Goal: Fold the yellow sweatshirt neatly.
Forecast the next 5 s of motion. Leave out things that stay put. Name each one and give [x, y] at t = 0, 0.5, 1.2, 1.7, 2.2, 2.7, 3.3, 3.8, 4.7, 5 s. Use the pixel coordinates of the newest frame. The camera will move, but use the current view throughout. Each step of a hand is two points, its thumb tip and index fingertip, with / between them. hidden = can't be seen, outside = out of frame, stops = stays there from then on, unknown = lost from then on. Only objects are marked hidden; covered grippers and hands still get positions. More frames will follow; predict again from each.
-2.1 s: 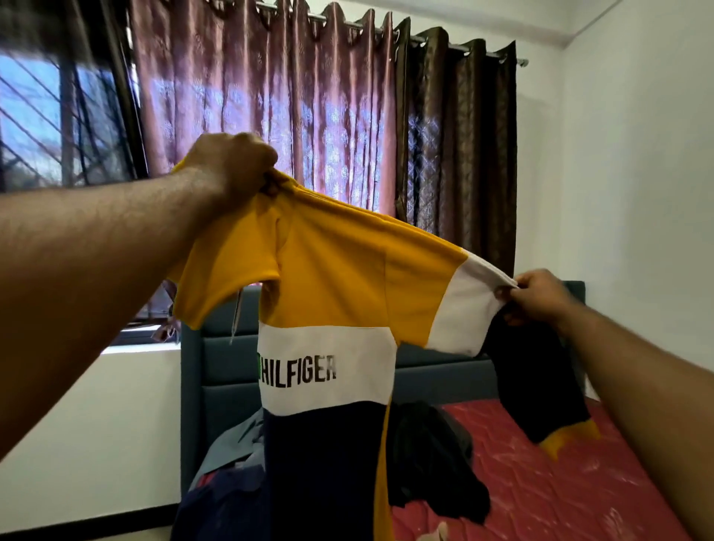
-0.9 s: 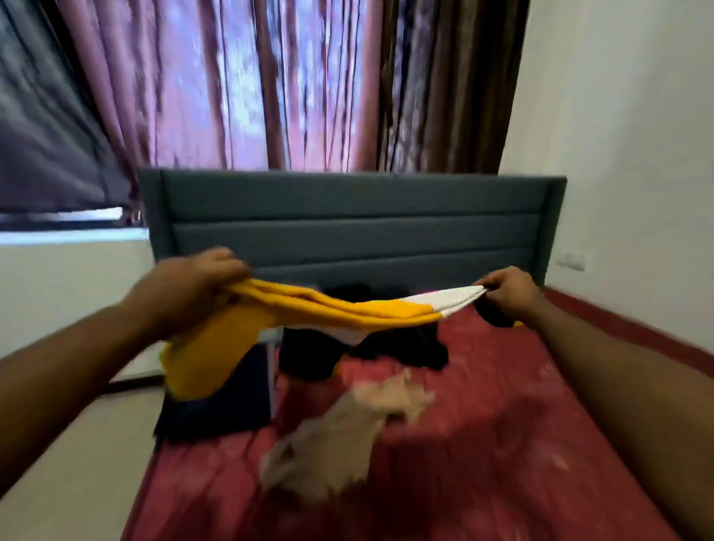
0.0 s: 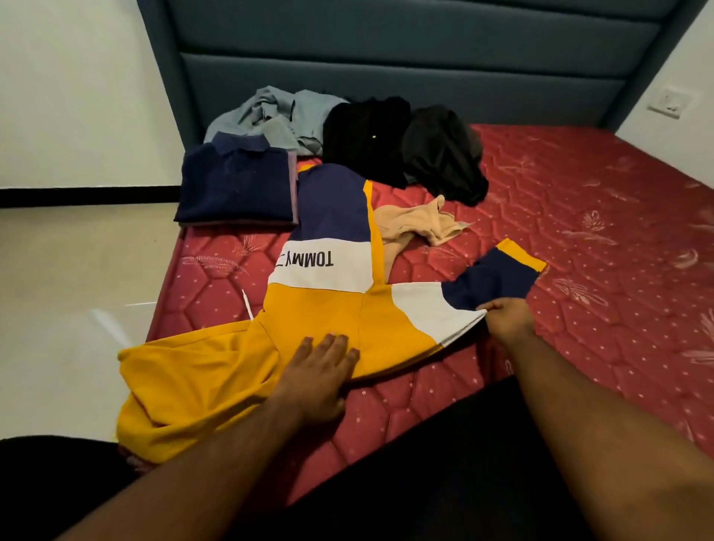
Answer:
yellow, white and navy hooded sweatshirt: [321, 299] [330, 298] [333, 302] [343, 298] [354, 285] [319, 296] [312, 291] [308, 330] [328, 314] [335, 318]
beige buttoned top: [411, 226] [411, 226] [411, 226] [411, 226] [411, 226] [411, 226] [411, 226] [411, 226] [417, 182] [443, 197]
left hand: [346, 394]/[357, 343] [364, 379]/[377, 344] [375, 311]/[391, 294] [403, 305]/[412, 291] [378, 318]/[369, 300] [330, 331]/[327, 308] [295, 335]/[277, 310] [221, 389]/[229, 366] [353, 305]/[332, 277] [347, 278]/[337, 270]
right hand: [491, 321]/[473, 313] [479, 290]/[474, 297] [509, 299]/[499, 307] [502, 302]/[497, 313] [532, 228]/[537, 214] [317, 226]/[341, 224] [355, 302]/[365, 273] [357, 363]/[358, 352] [436, 163]/[429, 168] [431, 188]/[434, 186]

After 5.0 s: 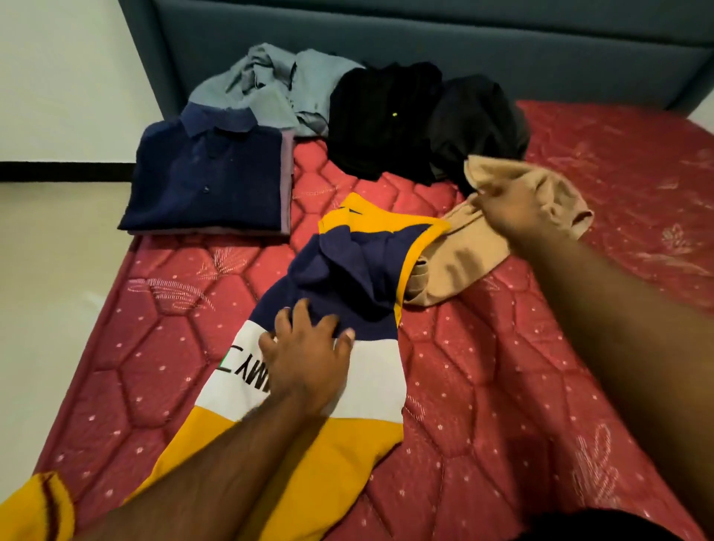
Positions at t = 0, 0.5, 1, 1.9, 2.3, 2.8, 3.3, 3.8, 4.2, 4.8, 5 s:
yellow, white and navy hooded sweatshirt: [329, 385] [345, 353] [349, 339] [359, 339] [377, 341] [364, 326] [366, 328] [364, 337] [325, 362] [266, 425] [242, 472]
beige buttoned top: [500, 223] [501, 214] [531, 211] [529, 222] stops
left hand: [348, 328]/[336, 311] [336, 261]/[313, 241] [338, 239]/[333, 236] [368, 185]/[374, 179] [442, 239]/[428, 221] [376, 200]/[349, 209] [379, 199]/[370, 197] [396, 238]/[388, 225] [267, 420]/[266, 365] outside outside/[74, 528]
right hand: [474, 197]/[478, 194] [417, 265]/[427, 249] [499, 236]/[516, 205] [414, 236]/[421, 234] [442, 223]/[439, 219] [424, 203]/[437, 185] [408, 210]/[415, 203] [404, 235]/[407, 216] [299, 417]/[326, 380] outside/[192, 516] outside

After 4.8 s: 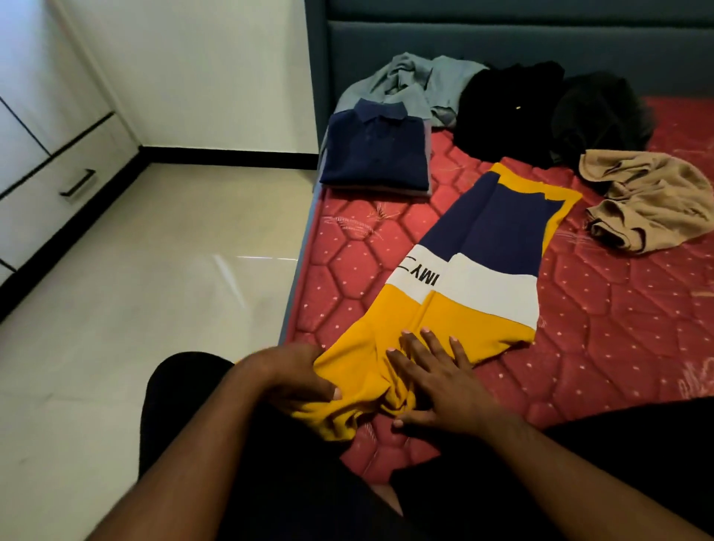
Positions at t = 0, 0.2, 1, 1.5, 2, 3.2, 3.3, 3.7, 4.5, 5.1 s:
yellow, white and navy hooded sweatshirt: [452, 288] [453, 295] [469, 279] [464, 280] [466, 277] [465, 298] [467, 295] [473, 280] [451, 341] [439, 328]
left hand: [340, 392]/[330, 363] [353, 375]/[352, 317] [422, 242]/[406, 229] [394, 297]/[384, 302] [384, 345]/[400, 306] [466, 221]/[461, 200] [469, 218]/[462, 201] [447, 261]/[437, 227] [407, 301]/[388, 316] [424, 280]/[413, 285]
right hand: [390, 415]/[391, 345] [364, 416]/[363, 345] [447, 326]/[440, 320] [475, 304]/[486, 299] [437, 379]/[442, 341] [529, 245]/[520, 243] [528, 246]/[529, 240] [509, 259]/[528, 229] [523, 329]/[537, 311] [477, 322]/[493, 306]

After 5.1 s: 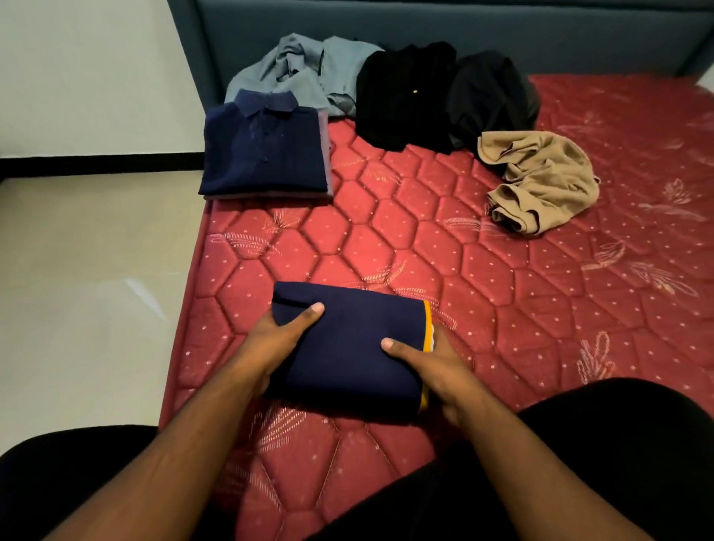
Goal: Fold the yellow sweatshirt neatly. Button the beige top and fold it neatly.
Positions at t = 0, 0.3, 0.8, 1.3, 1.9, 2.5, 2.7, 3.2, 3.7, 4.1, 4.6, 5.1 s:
yellow, white and navy hooded sweatshirt: [351, 348] [301, 295] [265, 232] [272, 228] [256, 226] stops
beige buttoned top: [543, 178] [543, 178] [543, 178] [543, 178] [544, 187] [472, 232] [407, 271] [382, 280] [324, 284] [306, 290] [310, 298] [300, 293]
left hand: [320, 305]/[313, 309] [265, 261]/[260, 262] [230, 208]/[201, 207] [263, 210]/[253, 189] [467, 242]/[449, 218] [375, 324]/[392, 326] [261, 375]/[273, 387] [268, 363]/[279, 347] [361, 333]/[366, 288] [398, 311]/[409, 262] [263, 376]/[255, 384] [355, 347]/[355, 351]
right hand: [380, 346]/[397, 322] [353, 270]/[350, 264] [299, 205]/[307, 202] [287, 224]/[300, 197] [521, 239]/[524, 232] [399, 343]/[389, 337] [384, 344]/[374, 328] [404, 345]/[396, 340] [462, 288]/[478, 249] [419, 309]/[422, 302] [404, 346]/[388, 331] [369, 355]/[360, 331]

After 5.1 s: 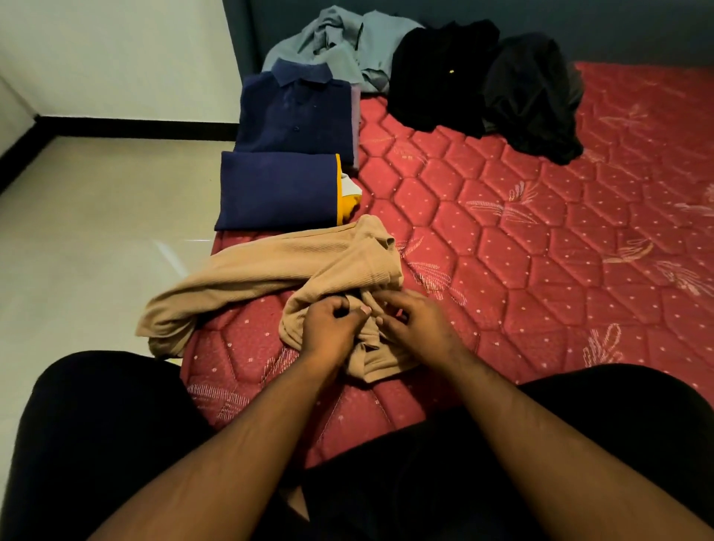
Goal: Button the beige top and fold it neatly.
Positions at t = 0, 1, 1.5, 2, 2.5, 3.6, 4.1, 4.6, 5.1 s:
beige buttoned top: [318, 262] [312, 265] [310, 266] [317, 268] [314, 269] [293, 268] [296, 268] [307, 270] [303, 272]
left hand: [366, 308]/[365, 313] [352, 329]/[358, 333] [342, 322]/[355, 324] [362, 345]/[368, 347] [357, 342]/[359, 331] [351, 369]/[341, 345] [336, 342]/[342, 321] [348, 337]/[347, 323] [350, 341]/[354, 338]
right hand: [378, 318]/[372, 295] [365, 333]/[364, 327] [360, 330]/[361, 325] [363, 353]/[358, 334] [361, 334]/[364, 326] [370, 349]/[361, 339] [355, 339]/[352, 331] [358, 334]/[354, 326] [359, 340]/[357, 339]

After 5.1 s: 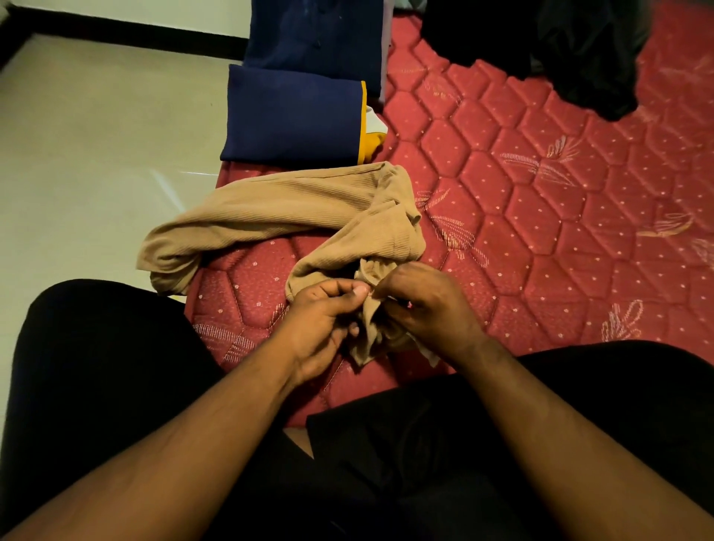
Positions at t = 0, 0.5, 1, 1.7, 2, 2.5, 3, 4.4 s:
beige buttoned top: [340, 210] [353, 211] [448, 189] [395, 26] outside hidden hidden outside
left hand: [368, 293]/[373, 290] [396, 336]/[386, 271] [429, 101]/[455, 83] outside outside unknown
right hand: [377, 293]/[376, 291] [470, 229]/[482, 225] [610, 152]/[592, 147] outside unknown

